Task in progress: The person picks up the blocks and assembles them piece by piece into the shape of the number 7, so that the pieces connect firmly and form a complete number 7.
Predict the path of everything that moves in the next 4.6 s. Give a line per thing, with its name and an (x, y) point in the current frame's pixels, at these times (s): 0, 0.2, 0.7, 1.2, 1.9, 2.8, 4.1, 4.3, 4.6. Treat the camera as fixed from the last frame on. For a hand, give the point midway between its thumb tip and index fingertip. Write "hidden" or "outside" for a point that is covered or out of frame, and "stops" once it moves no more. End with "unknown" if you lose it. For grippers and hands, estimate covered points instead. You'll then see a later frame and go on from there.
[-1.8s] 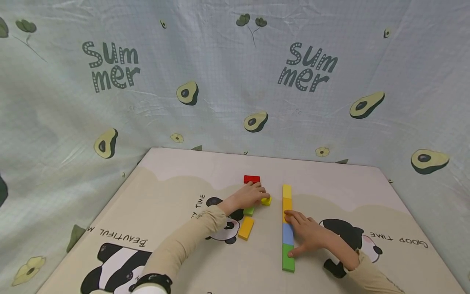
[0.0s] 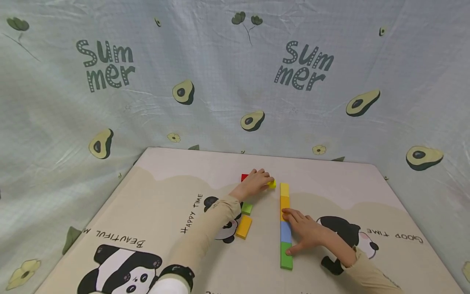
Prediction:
small yellow square block: (272, 185) (276, 181) (281, 176) (280, 179) stops
left hand: (268, 185) (272, 181) (276, 177) (276, 180) (274, 182) (279, 182) (265, 182) (260, 181) (253, 184)

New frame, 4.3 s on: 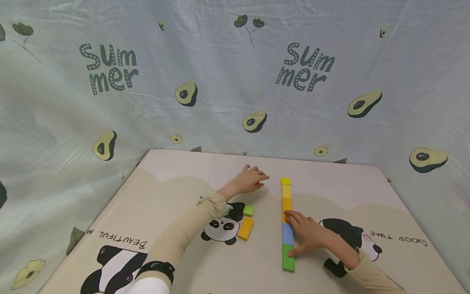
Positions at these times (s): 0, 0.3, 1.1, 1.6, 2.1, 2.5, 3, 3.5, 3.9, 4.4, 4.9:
orange rectangular block: (246, 229) (246, 229) (246, 229) (246, 229) (246, 229) (247, 229) (247, 229) (251, 230) (256, 221) (264, 203) (274, 188)
left hand: (263, 182) (256, 184) (248, 209) (242, 222) (241, 227) (244, 227) (246, 231) (248, 229) (253, 222) (260, 205) (270, 188)

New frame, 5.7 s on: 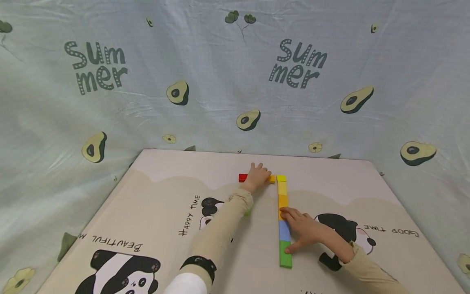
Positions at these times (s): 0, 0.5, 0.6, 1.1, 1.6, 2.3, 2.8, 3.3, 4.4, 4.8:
left hand: (267, 178) (264, 181) (263, 182) (258, 187) (260, 186) (262, 185) (262, 186) (263, 185) (242, 177) (240, 179)

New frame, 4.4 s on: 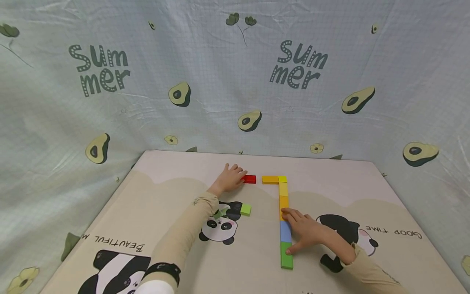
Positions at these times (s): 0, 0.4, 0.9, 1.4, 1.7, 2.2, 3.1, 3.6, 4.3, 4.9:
left hand: (243, 177) (241, 179) (241, 179) (241, 180) (242, 180) (245, 181) (247, 181) (247, 180) (245, 181) (243, 197)

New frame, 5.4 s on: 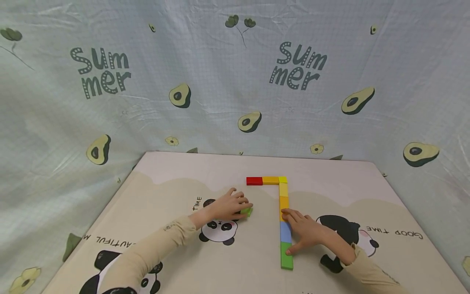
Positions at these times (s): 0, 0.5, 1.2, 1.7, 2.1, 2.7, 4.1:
small light green square block: (247, 211) (247, 211) (247, 210) (243, 200) (240, 190) (241, 182) (242, 181)
left hand: (246, 212) (245, 214) (244, 211) (241, 199) (237, 189) (239, 181) (241, 181)

